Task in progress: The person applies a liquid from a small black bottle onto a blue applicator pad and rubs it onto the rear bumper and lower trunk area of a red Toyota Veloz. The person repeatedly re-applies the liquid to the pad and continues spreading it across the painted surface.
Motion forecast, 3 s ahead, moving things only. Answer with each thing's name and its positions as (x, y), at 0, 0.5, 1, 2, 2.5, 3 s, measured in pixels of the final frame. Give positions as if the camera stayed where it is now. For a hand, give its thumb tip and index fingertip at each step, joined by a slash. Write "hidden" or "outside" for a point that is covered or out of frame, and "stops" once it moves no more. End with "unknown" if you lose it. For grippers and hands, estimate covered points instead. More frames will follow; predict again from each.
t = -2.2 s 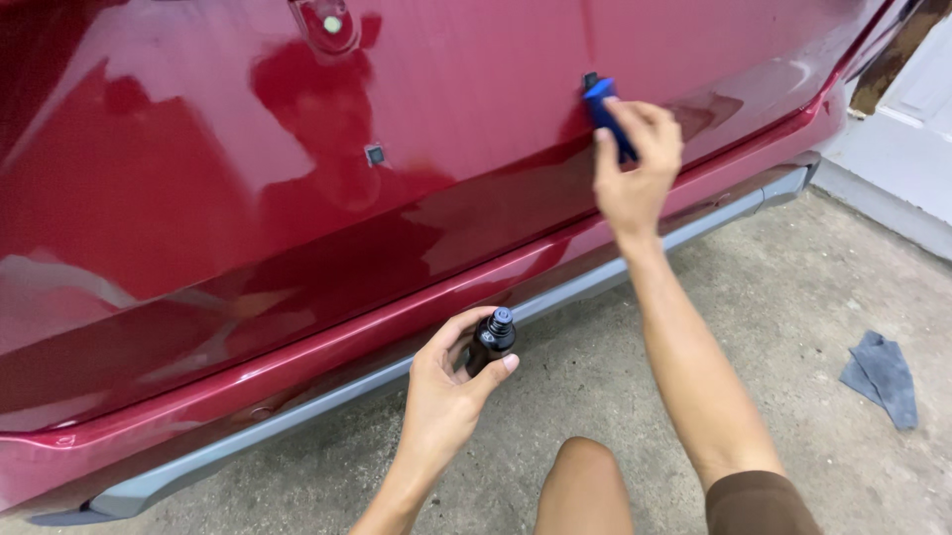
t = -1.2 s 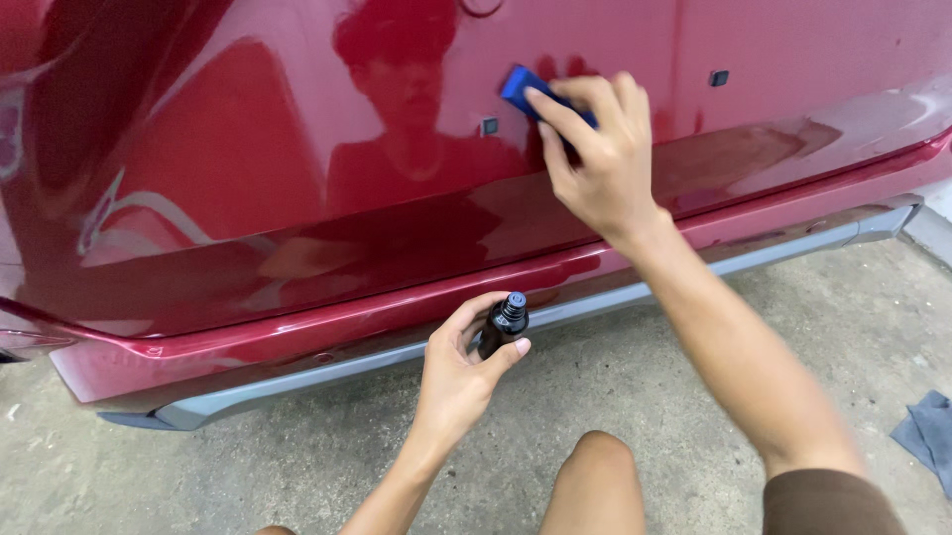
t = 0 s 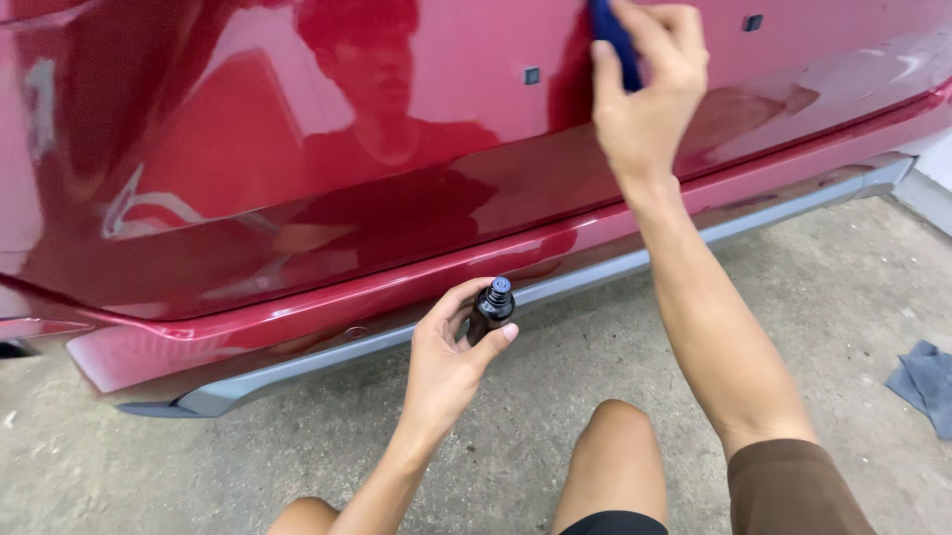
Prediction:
small black bottle: (491, 309) (394, 328) (315, 357) (273, 391) (242, 397) (233, 414)
blue applicator pad: (614, 39) (345, 66) (295, 165) (95, 273) (16, 223) outside
left hand: (514, 331)/(498, 283) (420, 345)/(396, 295) (343, 375)/(315, 326) (299, 404)/(271, 363) (269, 411)/(240, 370) (262, 423)/(232, 385)
right hand: (601, 43)/(615, 1) (319, 41)/(307, 42) (325, 194)/(296, 170) (115, 287)/(50, 271) (86, 241)/(16, 228) (84, 254)/(9, 241)

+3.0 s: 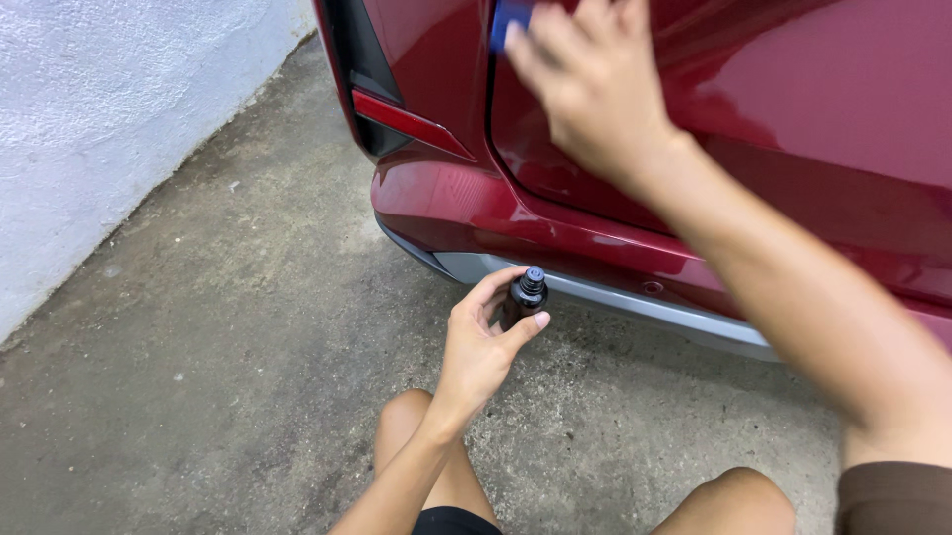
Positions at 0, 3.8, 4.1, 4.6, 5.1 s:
small black bottle: (524, 297) (552, 292) (553, 292) (599, 297) (599, 301)
blue applicator pad: (521, 30) (733, 21) (609, 111) (737, 146) (873, 183)
left hand: (546, 320)/(532, 273) (569, 318)/(558, 268) (573, 317)/(560, 267) (619, 324)/(606, 272) (618, 329)/(608, 280)
right hand: (533, 105)/(505, 66) (741, 34)/(750, 9) (625, 131)/(608, 106) unknown

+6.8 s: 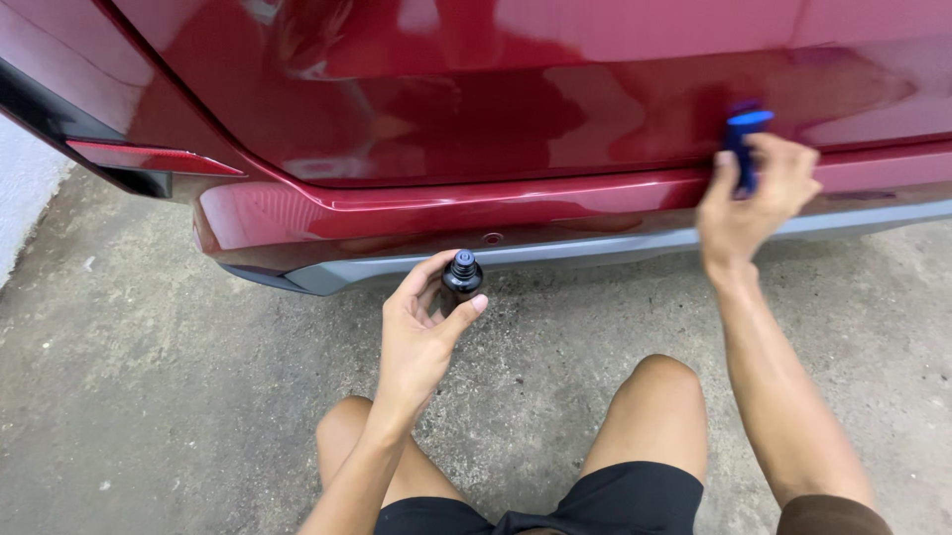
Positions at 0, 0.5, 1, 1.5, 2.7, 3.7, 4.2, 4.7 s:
small black bottle: (461, 278) (395, 293) (386, 279) (470, 279) (809, 245) (796, 235) (785, 231) (778, 227)
blue applicator pad: (744, 149) (357, 178) (598, 152) (504, 159) outside outside outside outside
left hand: (482, 302)/(461, 253) (420, 315)/(397, 267) (410, 303)/(392, 256) (487, 308)/(480, 257) (834, 266)/(813, 221) (818, 259)/(799, 208) (811, 252)/(789, 204) (803, 249)/(782, 201)
right hand: (721, 142)/(741, 125) (380, 190)/(348, 174) (581, 147)/(590, 136) (516, 177)/(513, 158) outside outside outside unknown

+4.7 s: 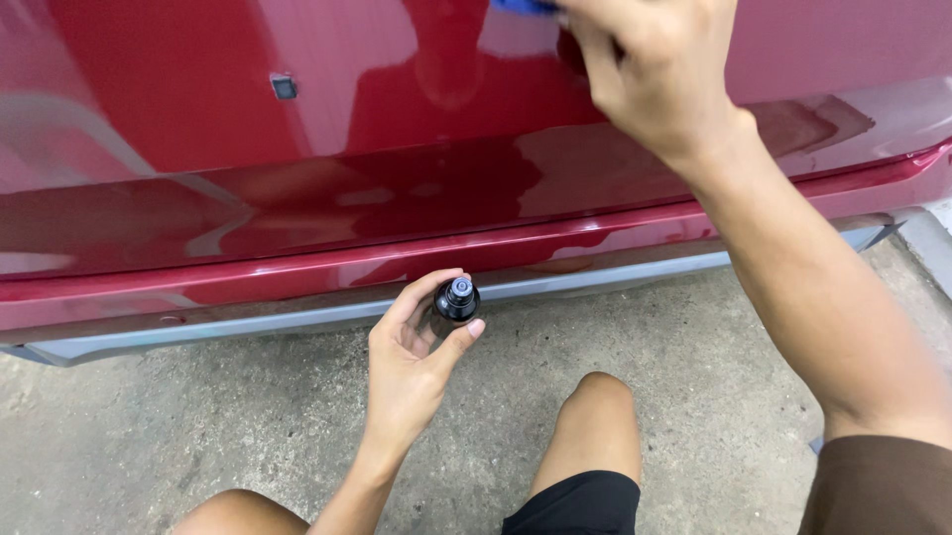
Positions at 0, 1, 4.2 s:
small black bottle: (455, 303) (399, 315) (501, 293)
blue applicator pad: (512, 56) (234, 36) outside
left hand: (479, 326)/(463, 275) (425, 334)/(403, 282) (524, 320)/(508, 264)

